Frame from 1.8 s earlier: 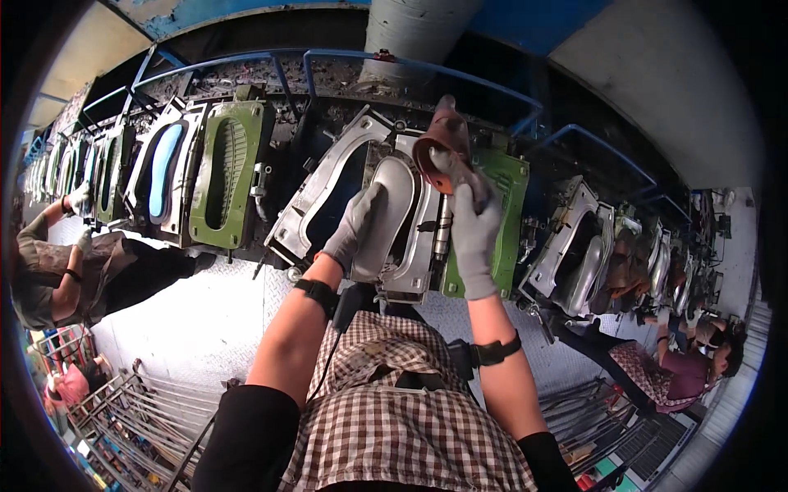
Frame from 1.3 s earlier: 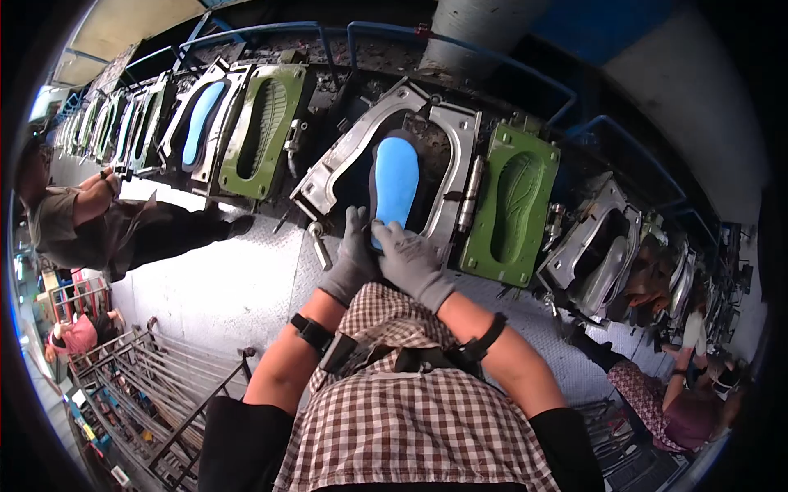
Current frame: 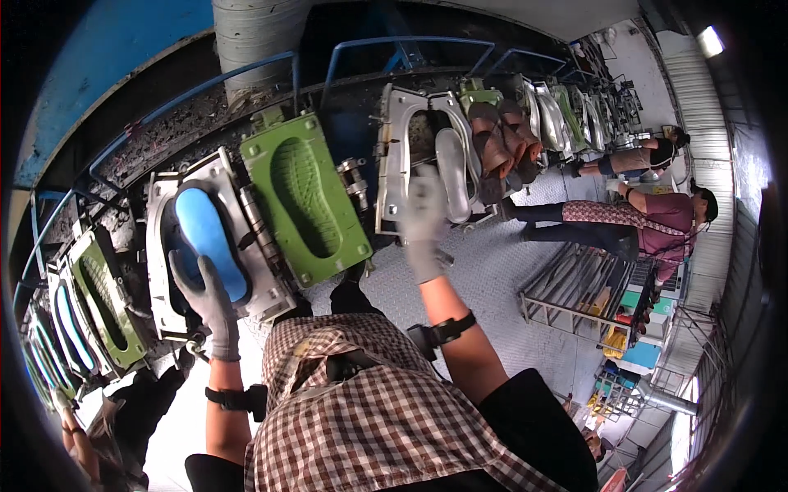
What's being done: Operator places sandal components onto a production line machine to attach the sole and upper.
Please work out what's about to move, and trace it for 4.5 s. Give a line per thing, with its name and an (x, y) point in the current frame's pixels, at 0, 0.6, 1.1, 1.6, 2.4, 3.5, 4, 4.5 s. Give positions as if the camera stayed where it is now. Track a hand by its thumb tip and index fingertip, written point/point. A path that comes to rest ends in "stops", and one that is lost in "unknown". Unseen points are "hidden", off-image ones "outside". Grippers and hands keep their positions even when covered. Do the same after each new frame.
brown sandal with blue underside: (490, 148) (491, 129) (427, 145) (429, 180) (447, 153) (471, 146) stops
brown sandal with blue underside: (510, 143) (510, 143) (510, 143) (510, 143) (510, 143) (570, 135) (576, 121) (549, 121)
left hand: (200, 258)/(175, 252) (452, 160)/(446, 160) (459, 227)/(456, 218) (427, 188)/(417, 185) (454, 154)/(426, 140) (569, 151)/(564, 131) (524, 113)/(520, 117) (536, 143)/(538, 144)
right hand: (412, 184)/(418, 179) (500, 162)/(507, 147) (445, 182)/(438, 179) (451, 183)/(450, 161) (471, 171)/(464, 149) (572, 154)/(567, 146) (580, 132)/(578, 127) (555, 143)/(551, 139)

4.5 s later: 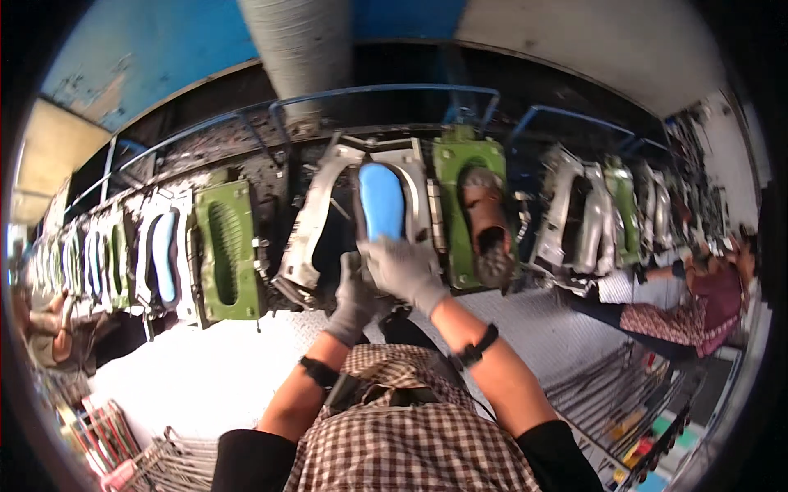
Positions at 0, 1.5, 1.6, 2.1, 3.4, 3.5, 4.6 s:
brown sandal with blue underside: (488, 225) (488, 225) (534, 214) (632, 217) (596, 225) (593, 225) (420, 254)
left hand: (347, 252)/(372, 251) (466, 237)/(446, 204) (504, 221)/(500, 201) (582, 213)/(568, 209) (572, 214)/(551, 215) (575, 210)/(565, 210) (456, 408)/(448, 405)
right hand: (368, 257)/(362, 248) (507, 252)/(522, 228) (540, 256)/(557, 236) (624, 241)/(622, 232) (580, 227)/(583, 212) (574, 228)/(577, 213) (538, 261)/(525, 253)

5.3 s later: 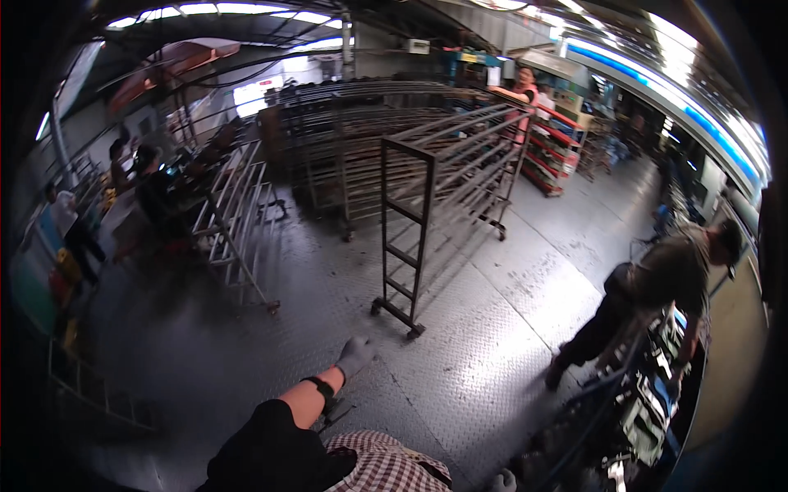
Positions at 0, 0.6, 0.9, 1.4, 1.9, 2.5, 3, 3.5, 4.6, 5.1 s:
empty wheeled metal rack: (443, 197) (459, 176) (452, 177) (456, 156) (465, 139) (488, 126) (500, 129) stops
brown sandal with blue underside: hidden hidden hidden hidden hidden hidden hidden hidden (483, 194) (502, 198)
brown sandal with blue underside: hidden hidden hidden hidden hidden hidden hidden hidden (475, 183) (499, 187)
brown sandal with blue underside: hidden hidden hidden hidden hidden hidden hidden hidden (473, 180) (496, 185)
left hand: (375, 341)/(371, 350) (454, 149)/(451, 135) (436, 147)/(428, 143) (391, 111)/(382, 111) (466, 115)/(460, 112) (445, 117)/(438, 113) (503, 205)/(497, 207) (528, 167)/(523, 171) (485, 191)/(483, 198) (504, 196)/(503, 199)
right hand: (496, 474)/(497, 467) (539, 390)/(538, 391) (552, 339)/(549, 341) (551, 303)/(548, 305) (558, 307)/(559, 309) (563, 225)/(562, 227) (568, 203)/(567, 205) (539, 177)/(537, 179) (477, 183)/(472, 181) (500, 184)/(499, 186)

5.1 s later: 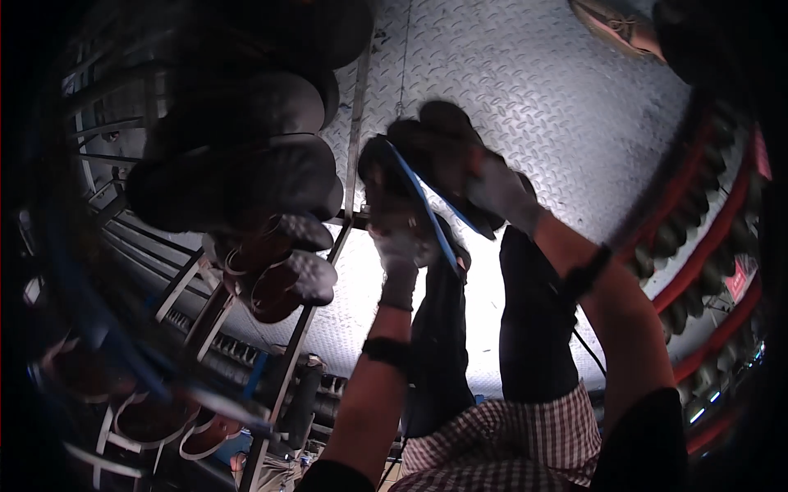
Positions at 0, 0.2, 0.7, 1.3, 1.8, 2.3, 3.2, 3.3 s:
brown sandal with blue underside: (409, 207) (480, 295) (363, 490) (326, 423) (260, 414) (203, 394) (159, 385) (157, 383)
brown sandal with blue underside: (384, 203) (450, 272) (343, 463) (333, 420) (272, 414) (214, 393) (169, 386) (166, 384)
brown sandal with blue underside: (443, 178) (523, 251) (451, 377) (273, 345) (215, 324) (154, 329) (152, 351) (151, 350)
brown sandal with blue underside: (465, 150) (551, 233) (480, 381) (255, 346) (196, 323) (142, 330) (145, 352) (144, 351)
left hand: (412, 214)/(407, 208) (464, 297)/(459, 274) (383, 457)/(373, 452) (331, 416)/(331, 411) (272, 412)/(271, 408) (211, 393)/(212, 387) (167, 385)/(168, 382) (164, 383)/(165, 379)
right hand: (468, 172)/(473, 164) (534, 275)/(526, 260) (398, 339)/(369, 332) (260, 377)/(248, 363) (202, 331)/(201, 318) (148, 334)/(146, 328) (146, 353)/(145, 350) (145, 351)/(144, 349)

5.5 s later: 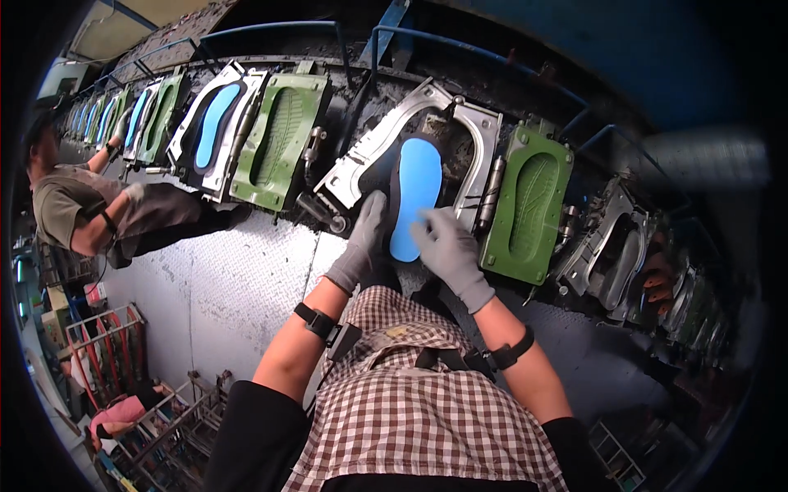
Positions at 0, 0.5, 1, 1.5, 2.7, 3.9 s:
brown sandal with blue underside: (415, 199) (433, 205) (428, 171) (448, 169) stops
brown sandal with blue underside: (656, 277) (656, 277) (656, 277) (651, 271) (618, 276) (664, 276)
left hand: (392, 206)/(399, 193) (450, 173)/(441, 146) (435, 155)/(422, 141) (605, 271)/(607, 240) (583, 314)/(580, 303) (636, 293)/(643, 265)
right hand: (419, 225)/(427, 207) (444, 216)/(462, 205) (500, 204)/(509, 189) (632, 295)/(632, 295) (604, 313)/(601, 306) (659, 311)/(675, 300)

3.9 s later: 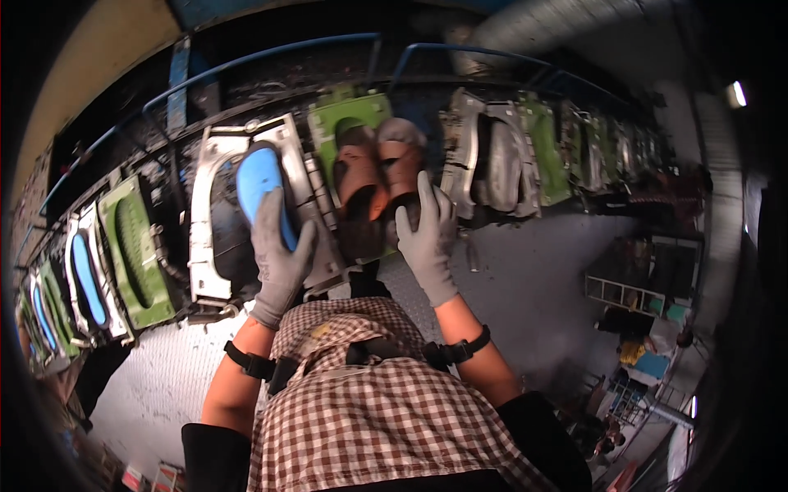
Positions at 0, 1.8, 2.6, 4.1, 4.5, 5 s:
brown sandal with blue underside: (265, 197) (313, 202) stops
brown sandal with blue underside: (359, 187) (497, 172) (500, 155) (537, 161) stops
brown sandal with blue underside: (401, 172) (401, 172) (401, 172) (587, 151) (632, 151) (587, 144)
left hand: (310, 224)/(277, 190) (473, 187)/(475, 166) (498, 131)/(467, 117) (591, 163)/(591, 136) (585, 159)/(572, 149) (585, 176)/(573, 171)
right hand: (401, 208)/(416, 175) (509, 198)/(506, 187) (508, 155)/(508, 136) (593, 180)/(587, 172) (621, 162)/(615, 159) (595, 166)/(598, 156)

